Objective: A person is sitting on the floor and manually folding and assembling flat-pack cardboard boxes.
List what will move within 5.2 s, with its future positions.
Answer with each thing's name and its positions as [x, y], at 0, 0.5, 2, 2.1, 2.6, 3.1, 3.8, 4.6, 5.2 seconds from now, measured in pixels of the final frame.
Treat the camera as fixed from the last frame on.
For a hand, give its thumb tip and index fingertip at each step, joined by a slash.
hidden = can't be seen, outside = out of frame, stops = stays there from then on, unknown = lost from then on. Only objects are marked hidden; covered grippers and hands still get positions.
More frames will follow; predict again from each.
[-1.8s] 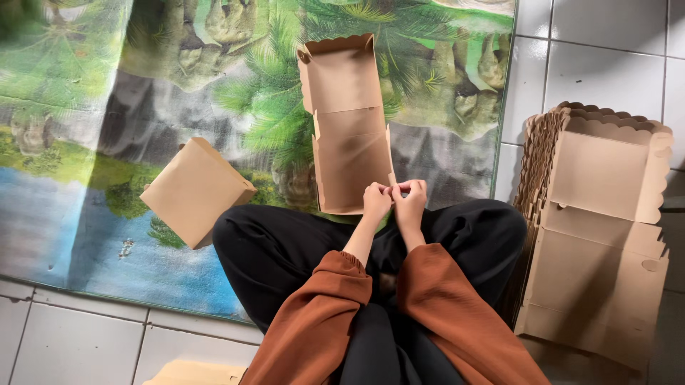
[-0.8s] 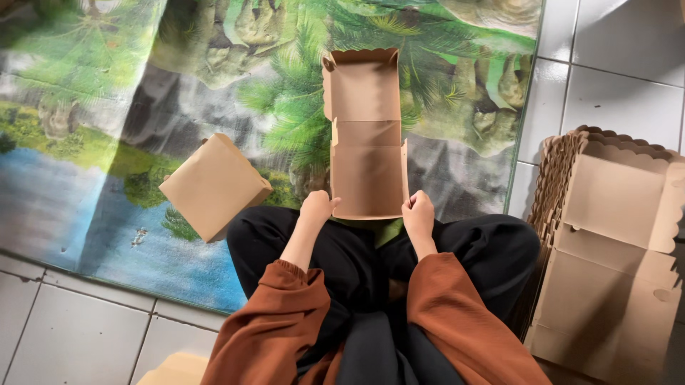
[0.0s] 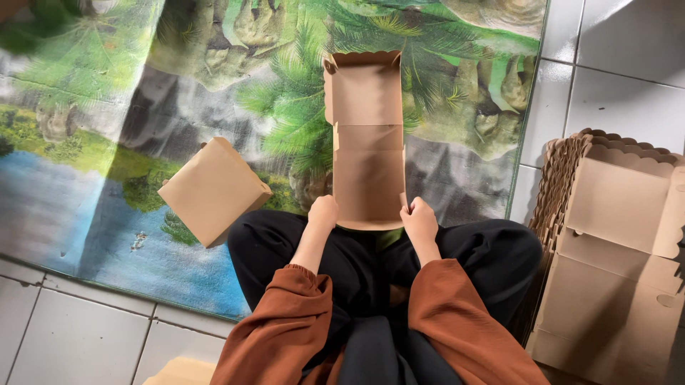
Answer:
brown cardboard box with scalloped lid: [367, 141] [374, 145] [364, 129] [364, 126] [366, 127] [369, 129] [371, 129] [373, 133] [375, 135]
left hand: [335, 211]/[332, 214] [335, 211]/[333, 220] [336, 157]/[330, 160] [341, 154]/[331, 157] [333, 154]/[332, 158] [334, 155]/[336, 157] [331, 154]/[334, 155] [336, 157]/[333, 156] [339, 155]/[335, 155]
right hand: [404, 210]/[411, 214] [408, 212]/[412, 207] [383, 142]/[379, 141] [364, 129]/[360, 127] [345, 127]/[348, 127] [341, 145]/[343, 143] [334, 151]/[339, 149] [340, 150]/[342, 150] [343, 157]/[347, 157]

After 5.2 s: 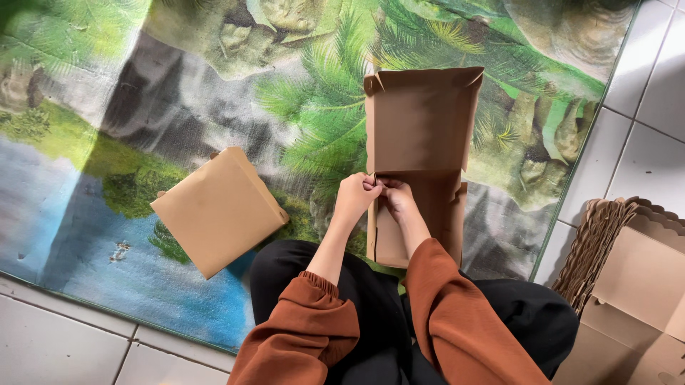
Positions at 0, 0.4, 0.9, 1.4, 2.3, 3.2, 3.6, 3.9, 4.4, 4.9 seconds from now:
left hand: [379, 189]/[372, 186] [378, 184]/[371, 184] [374, 184]/[371, 184] [387, 172]/[368, 159] [455, 188]/[454, 183] [459, 206]/[465, 205] [456, 207]/[456, 204] [454, 214]/[455, 208] [451, 201]/[442, 200] [447, 202]/[448, 199]
right hand: [375, 181]/[377, 180] [393, 188]/[391, 182] [506, 219]/[499, 211] [463, 204]/[467, 206] [471, 199]/[471, 204] [466, 201]/[464, 206] [459, 202]/[457, 206] [454, 202]/[455, 203] [456, 199]/[456, 202] [459, 207]/[457, 211]

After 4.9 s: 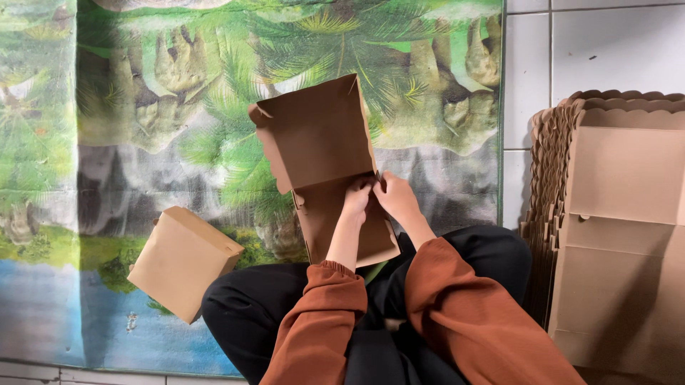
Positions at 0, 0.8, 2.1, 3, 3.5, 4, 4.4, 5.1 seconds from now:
brown cardboard box with scalloped lid: [327, 173] [334, 175] [339, 172] [330, 175] [350, 208] [343, 221] [341, 223] [343, 213]
left hand: [371, 181]/[374, 177] [298, 225]/[300, 221] [306, 219]/[292, 211] [303, 219]/[300, 212] [297, 212]/[297, 202] [299, 257]/[278, 235] [295, 277]/[300, 275] [320, 273]/[319, 275]
right hand: [375, 182]/[380, 186] [376, 185]/[382, 190] [381, 180]/[390, 180] [353, 162]/[367, 143] [389, 176]/[376, 166] [433, 231]/[428, 211] [362, 293]/[355, 279] [364, 242]/[362, 211]

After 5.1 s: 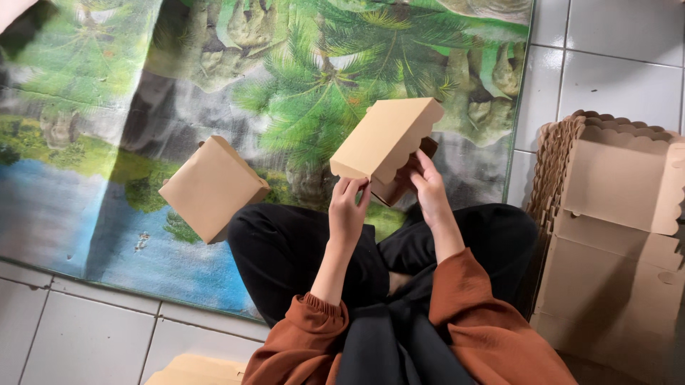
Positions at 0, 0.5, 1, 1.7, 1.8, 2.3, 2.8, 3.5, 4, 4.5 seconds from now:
left hand: [366, 186]/[366, 185] [382, 178]/[380, 176] [379, 181]/[380, 179] [381, 186]/[380, 188] [381, 187]/[380, 189] [384, 191]/[386, 193] [382, 186]/[386, 188] [385, 184]/[384, 181] [376, 186]/[375, 185] [379, 192]/[375, 194]
right hand: [407, 169]/[410, 143] [395, 178]/[396, 175] [391, 182]/[393, 180] [390, 188]/[391, 186] [387, 186]/[389, 185] [390, 183]/[392, 187] [384, 185]/[389, 189] [393, 190]/[391, 191] [384, 193]/[380, 192] [370, 196]/[382, 188]

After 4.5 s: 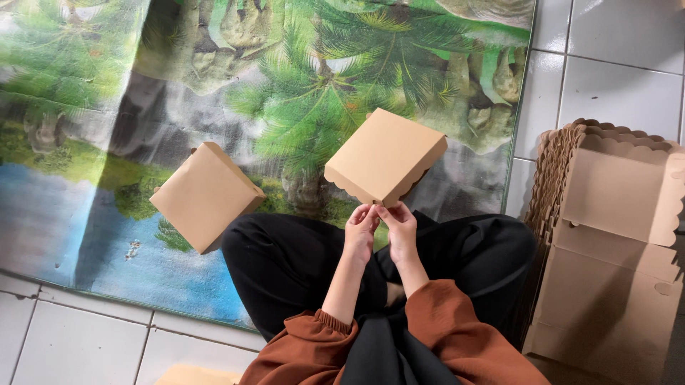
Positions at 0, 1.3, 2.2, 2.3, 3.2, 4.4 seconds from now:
brown cardboard box with scalloped lid: [385, 157] [386, 160] [369, 167] [369, 168] [351, 169] [357, 175]
left hand: [377, 205]/[372, 206] [378, 199]/[379, 201] [325, 173]/[328, 174] [321, 167]/[324, 167] [370, 207]/[365, 207] [372, 212]/[371, 212]
right hand: [367, 210]/[380, 201] [375, 211]/[391, 204] [420, 191]/[413, 195] [419, 195]/[415, 196] [376, 208]/[385, 205] [384, 212]/[384, 209]

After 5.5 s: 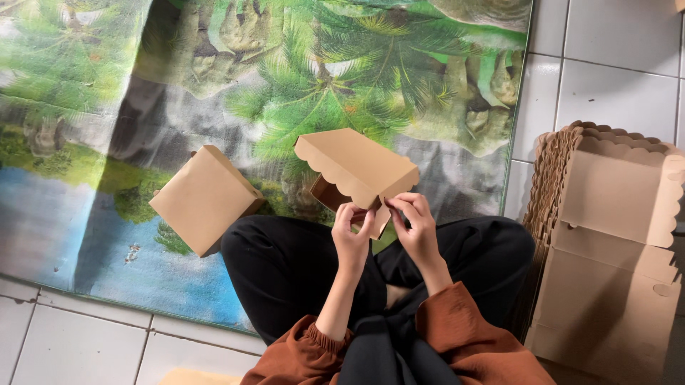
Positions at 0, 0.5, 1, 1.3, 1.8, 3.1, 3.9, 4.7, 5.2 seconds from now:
left hand: [372, 210]/[368, 212] [375, 210]/[373, 210] [377, 214]/[375, 212] [379, 210]/[375, 211] [384, 213]/[378, 215] [382, 220]/[376, 220] [323, 186]/[305, 185] [325, 180]/[309, 175] [330, 179]/[311, 174]
right hand: [389, 206]/[387, 203] [387, 204]/[390, 206] [387, 205]/[388, 206] [387, 206]/[387, 205] [383, 212]/[382, 211] [385, 213]/[383, 211] [383, 222]/[387, 216] [365, 238]/[383, 202] [385, 218]/[391, 190]

